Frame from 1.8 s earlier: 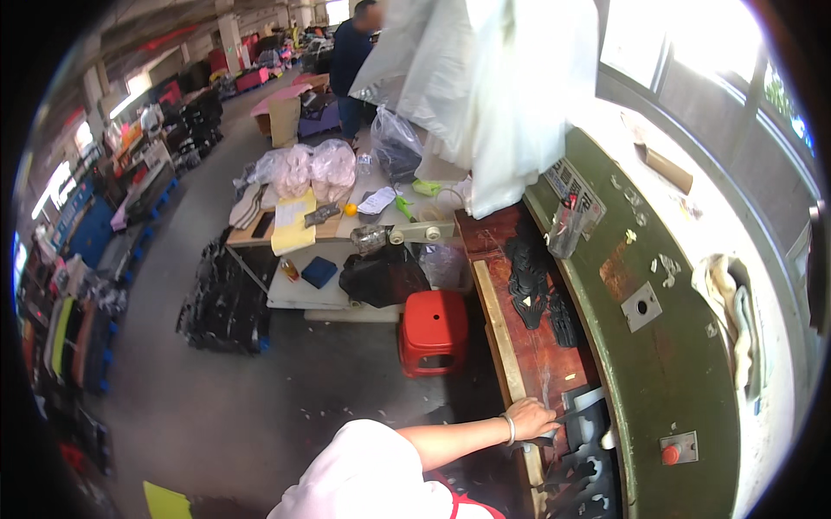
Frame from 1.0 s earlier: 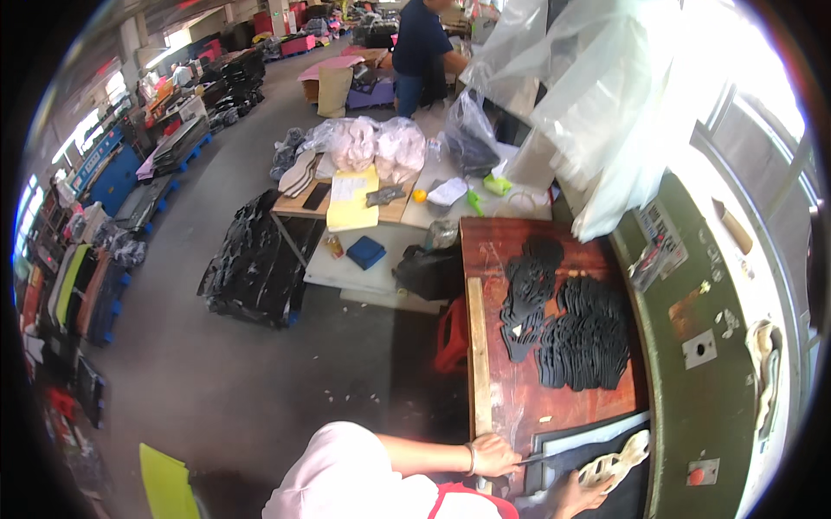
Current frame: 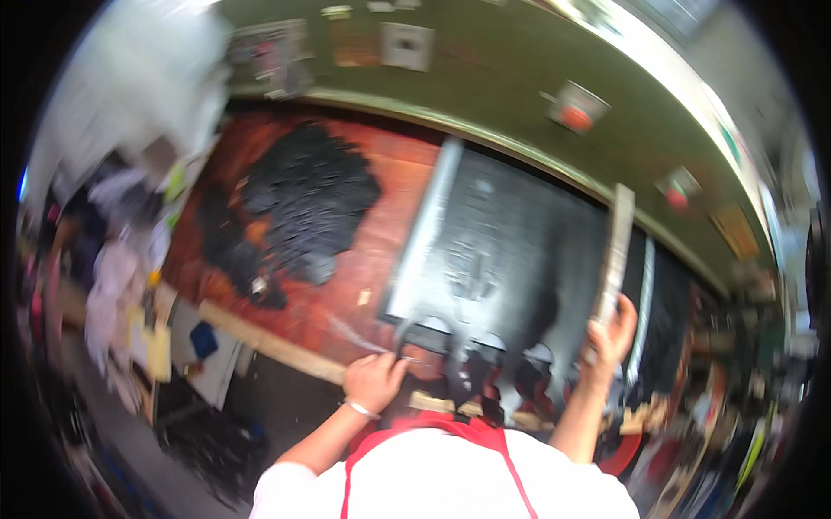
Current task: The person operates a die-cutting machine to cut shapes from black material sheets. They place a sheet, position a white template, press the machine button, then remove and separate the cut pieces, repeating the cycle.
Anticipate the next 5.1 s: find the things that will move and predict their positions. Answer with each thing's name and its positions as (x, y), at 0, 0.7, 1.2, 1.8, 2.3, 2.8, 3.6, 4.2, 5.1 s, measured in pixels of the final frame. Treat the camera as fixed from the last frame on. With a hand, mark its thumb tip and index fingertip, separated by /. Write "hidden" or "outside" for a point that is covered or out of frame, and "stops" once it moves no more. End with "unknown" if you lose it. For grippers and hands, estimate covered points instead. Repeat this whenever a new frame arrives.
white sole-shaped cutting die: (615, 259) (529, 233) (542, 189) (542, 189) (542, 189) (542, 189) (638, 281) (570, 271) (564, 223)
large black material sheet: (519, 279) (537, 279) (540, 237) (511, 195) (464, 202) (461, 253) (516, 290) (529, 289) (521, 251)
red-brown wooden sliding table: (415, 266) (415, 266) (504, 239) (399, 174) (383, 202) (375, 238) (425, 271) (425, 271) (518, 250)
left hand: (406, 363)/(390, 368) (403, 335)/(389, 345) (433, 215)/(416, 228) (457, 207)/(445, 215) (448, 256)/(436, 264) (430, 324)/(417, 327) (401, 357)/(391, 362) (393, 356)/(381, 364) (412, 223)/(397, 238)
right hand: (591, 325)/(619, 296) (509, 279)/(551, 244) (653, 189)/(686, 214) (631, 241)/(650, 234) (545, 206)/(571, 178) (526, 261)/(543, 228) (619, 325)/(645, 294) (545, 322)/(586, 286) (641, 207)/(678, 218)

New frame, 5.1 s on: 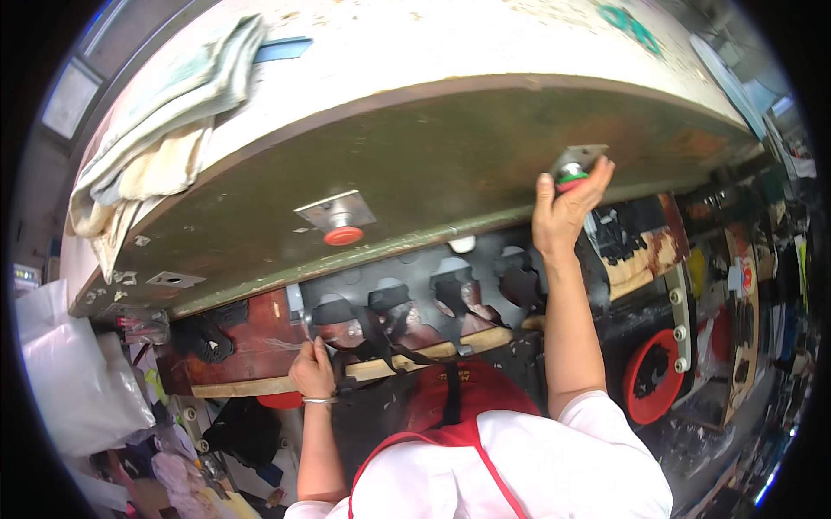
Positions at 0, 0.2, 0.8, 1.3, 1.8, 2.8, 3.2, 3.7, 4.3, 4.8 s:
white sole-shaped cutting die: (462, 244) (462, 244) (462, 244) (469, 289) (608, 293) (498, 223) (498, 223) (498, 223) (508, 301) (637, 314)
large black material sheet: (435, 288) (474, 276) (442, 296) (444, 313) (444, 320) (424, 276) (427, 272) (451, 286) (437, 319) (440, 318)
red-brown wooden sliding table: (422, 305) (468, 296) (502, 299) (425, 345) (433, 369) (431, 287) (433, 291) (444, 292) (446, 327) (446, 327)
left hand: (317, 341)/(315, 356) (304, 337)/(304, 342) (316, 376)/(317, 374) (338, 431)/(349, 439) (344, 436)/(347, 446) (301, 339)/(304, 352) (291, 317)/(293, 327) (305, 364)/(315, 373) (331, 447)/(335, 444) (333, 441)/(337, 448)
right hand: (540, 181)/(601, 165) (570, 234)/(595, 228) (530, 276)/(564, 244) (465, 355)/(488, 311) (572, 362)/(614, 327) (536, 154)/(609, 142) (559, 211)/(600, 198) (593, 283)/(599, 281) (500, 368)/(531, 324) (606, 367)/(639, 348)

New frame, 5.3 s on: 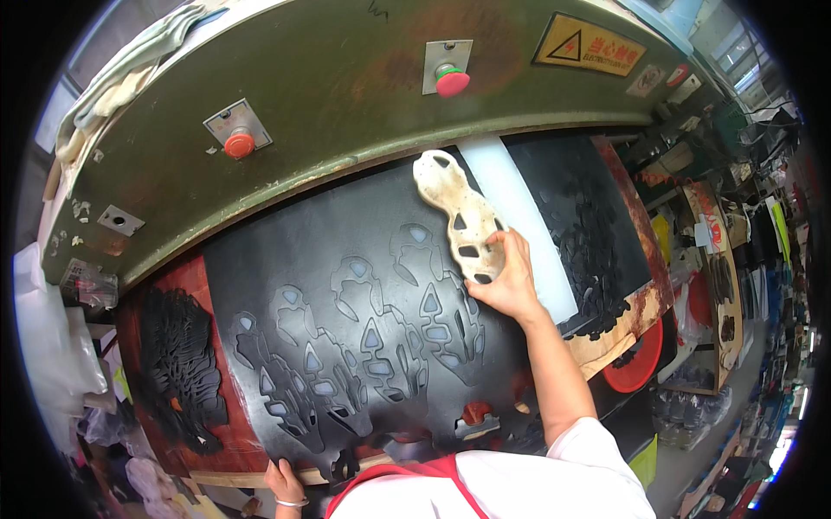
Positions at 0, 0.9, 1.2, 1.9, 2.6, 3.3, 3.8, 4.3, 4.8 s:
white sole-shaped cutting die: (464, 215) (448, 188) (448, 188) (448, 188) (448, 188) (529, 228) (617, 285) (601, 281) (584, 275)
large black material sheet: (370, 311) (361, 314) (358, 295) (358, 268) (367, 293) (370, 307) (360, 298) (360, 298) (361, 328)
red-brown wooden sliding table: (390, 311) (387, 305) (383, 289) (369, 272) (376, 300) (395, 321) stops
bunch of black cut-out pieces: hidden hidden hidden hidden hidden (478, 260) (478, 260) (452, 225) (419, 243)
left hand: (280, 459)/(285, 467) (262, 423)/(264, 429) (246, 383)/(249, 393) (224, 320)/(226, 335) (246, 391)/(244, 389) (302, 393)/(282, 365) (437, 334)/(433, 311) (506, 293)/(502, 278) (387, 234)/(386, 234)
right hand: (473, 280)/(492, 241) (489, 232)/(515, 207) (490, 161)/(522, 140) (479, 184)/(513, 169) (517, 260)/(535, 244) (538, 290)/(560, 229) (641, 312)/(613, 288) (578, 271)/(593, 247) (515, 265)/(514, 259)

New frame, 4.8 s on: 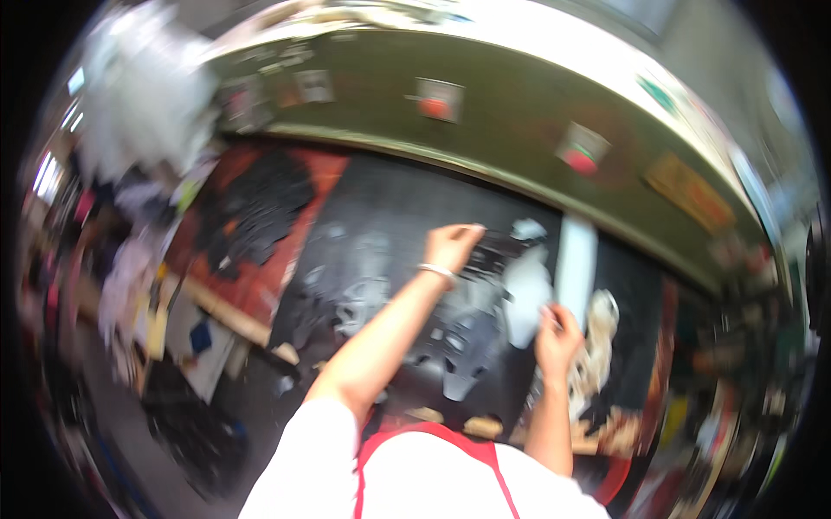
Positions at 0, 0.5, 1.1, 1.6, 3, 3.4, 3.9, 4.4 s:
large black material sheet: (409, 285) (440, 274) (428, 283) (425, 291) (427, 278) (425, 285) (413, 289) (414, 277)
bunch of black cut-out pieces: (493, 253) (526, 254) (346, 72) (497, 288) (398, 88) (410, 277) (401, 267) (412, 284)
left hand: (478, 230)/(477, 232) (503, 261)/(507, 273) (388, 97)/(391, 94) (459, 322)/(478, 317) (383, 46)/(390, 51) (408, 338)/(423, 330) (369, 242)/(386, 242) (411, 291)/(426, 302)
right hand: (547, 310)/(549, 307) (516, 278)/(516, 294) (525, 296)/(521, 313) (490, 377)/(493, 365) (498, 350)/(488, 366) (426, 373)/(434, 385) (426, 387)/(437, 391) (406, 311)/(419, 330)

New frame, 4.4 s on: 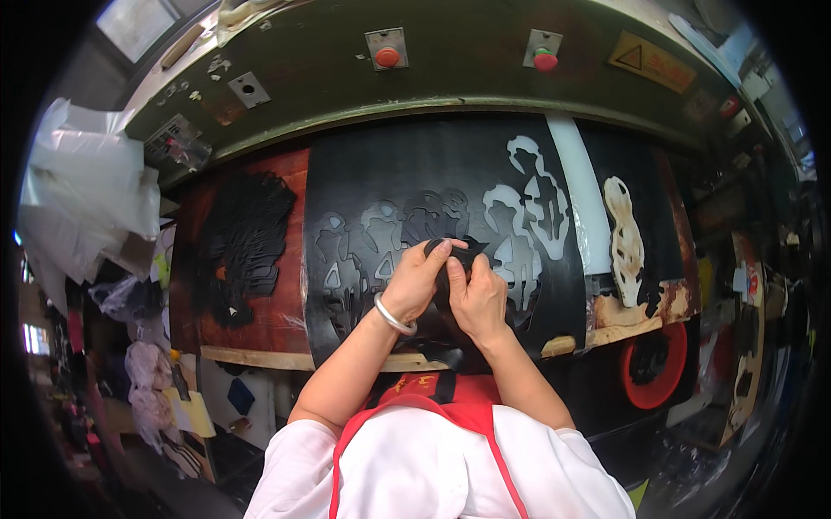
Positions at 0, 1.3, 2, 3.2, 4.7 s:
large black material sheet: (441, 227) (427, 240) (416, 233) (398, 249) (415, 233)
bunch of black cut-out pieces: (444, 234) (384, 241) (379, 255) (210, 126) (218, 219)
left hand: (445, 241)/(463, 246) (391, 273)/(399, 264) (362, 256)/(362, 245) (203, 145)/(214, 136) (141, 210)/(166, 199)
right hand: (449, 263)/(467, 277) (456, 266)/(454, 315) (459, 288)/(460, 307) (389, 302)/(412, 310) (413, 257)/(420, 273)

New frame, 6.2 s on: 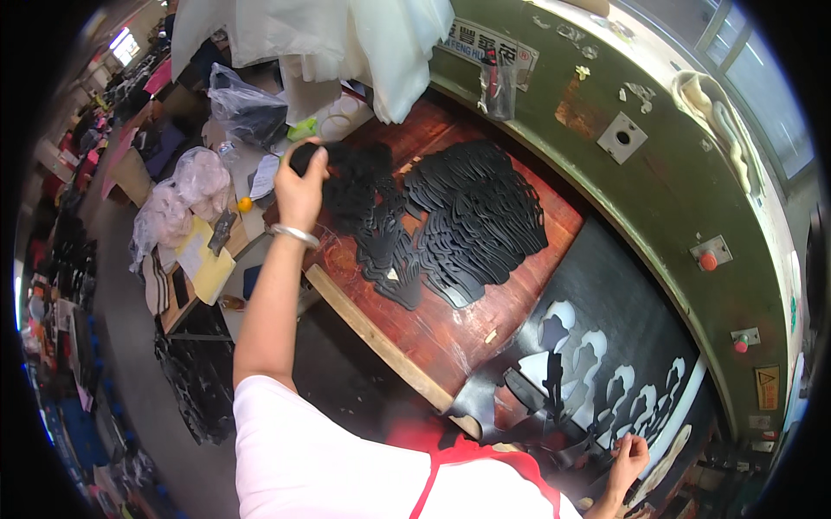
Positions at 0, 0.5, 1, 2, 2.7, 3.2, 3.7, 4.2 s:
large black material sheet: (591, 357) (598, 350) (598, 357) (643, 401) (640, 419) (621, 394) (618, 388) (611, 383)
bunch of black cut-out pieces: (344, 179) (374, 205) (374, 205) hidden hidden hidden hidden hidden
left hand: (325, 154)/(323, 147) (336, 133)/(337, 120) (410, 314)/(415, 289) (542, 363)/(537, 342) (550, 333)/(540, 307) (528, 288)/(525, 267) (510, 306)/(506, 285) (520, 319)/(516, 298)
right hand: (627, 434)/(622, 440) (615, 435)/(608, 445) (634, 453)/(631, 460) (625, 469)/(623, 468) (623, 479)/(644, 480) (632, 477)/(664, 464) (663, 502)/(665, 473) (666, 497)/(664, 466)

